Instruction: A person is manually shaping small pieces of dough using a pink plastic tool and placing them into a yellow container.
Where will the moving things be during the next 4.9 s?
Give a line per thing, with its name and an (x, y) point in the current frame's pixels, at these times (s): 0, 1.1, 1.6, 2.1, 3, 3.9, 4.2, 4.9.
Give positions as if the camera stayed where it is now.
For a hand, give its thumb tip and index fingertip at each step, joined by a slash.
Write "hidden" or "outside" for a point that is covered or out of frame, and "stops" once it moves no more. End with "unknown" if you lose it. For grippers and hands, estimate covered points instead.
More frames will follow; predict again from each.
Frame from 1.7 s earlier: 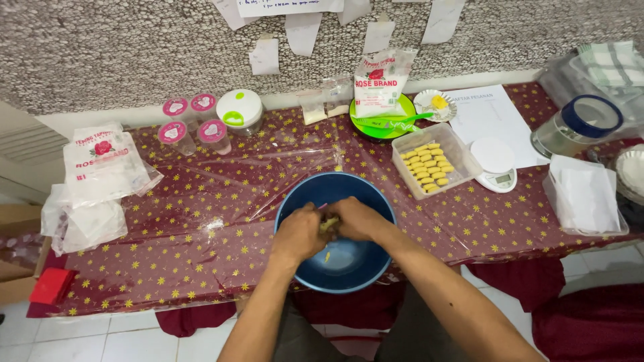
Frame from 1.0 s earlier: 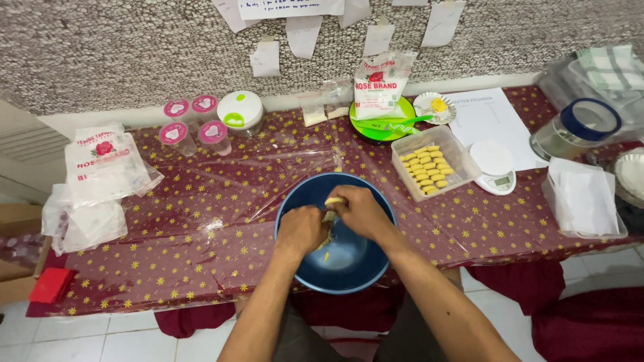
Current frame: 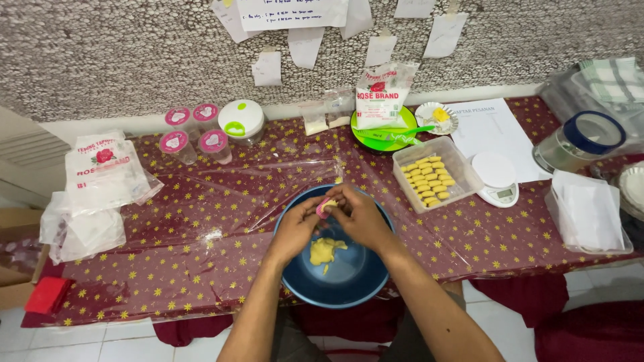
pink plastic dough tool: (322, 208) (338, 203) (338, 203) (336, 203) (333, 201) (338, 199) (340, 199) (332, 197)
right hand: (324, 211)/(324, 196) (330, 209)/(328, 198) (329, 209)/(325, 196) (324, 212)/(322, 204) (321, 211)/(318, 192) (324, 212)/(320, 187) (327, 210)/(324, 186) (327, 204)/(324, 179)

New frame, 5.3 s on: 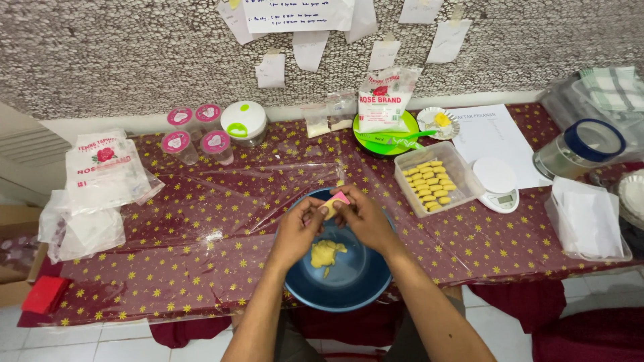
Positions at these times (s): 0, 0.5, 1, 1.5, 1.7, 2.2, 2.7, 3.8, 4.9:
pink plastic dough tool: (340, 198) (342, 200) (338, 201) hidden hidden hidden (315, 217) (326, 222) (329, 211)
small piece of yellow dough: (329, 209) (330, 210) (328, 209) (330, 210) (329, 209) (328, 206) (324, 197) (330, 196) (338, 195)
left hand: (325, 210)/(327, 207) (334, 217)/(331, 210) (332, 216)/(329, 214) (334, 217)/(332, 214) (332, 216)/(330, 213) (326, 212)/(327, 212) (312, 201)/(323, 201) (321, 211)/(329, 201) (325, 224)/(330, 196)
right hand: (335, 203)/(330, 193) (337, 205)/(335, 204) (334, 202)/(330, 208) (339, 202)/(339, 207) (339, 201)/(337, 204) (343, 199)/(342, 205) (331, 202)/(329, 210) (333, 204)/(337, 212) (327, 210)/(342, 180)

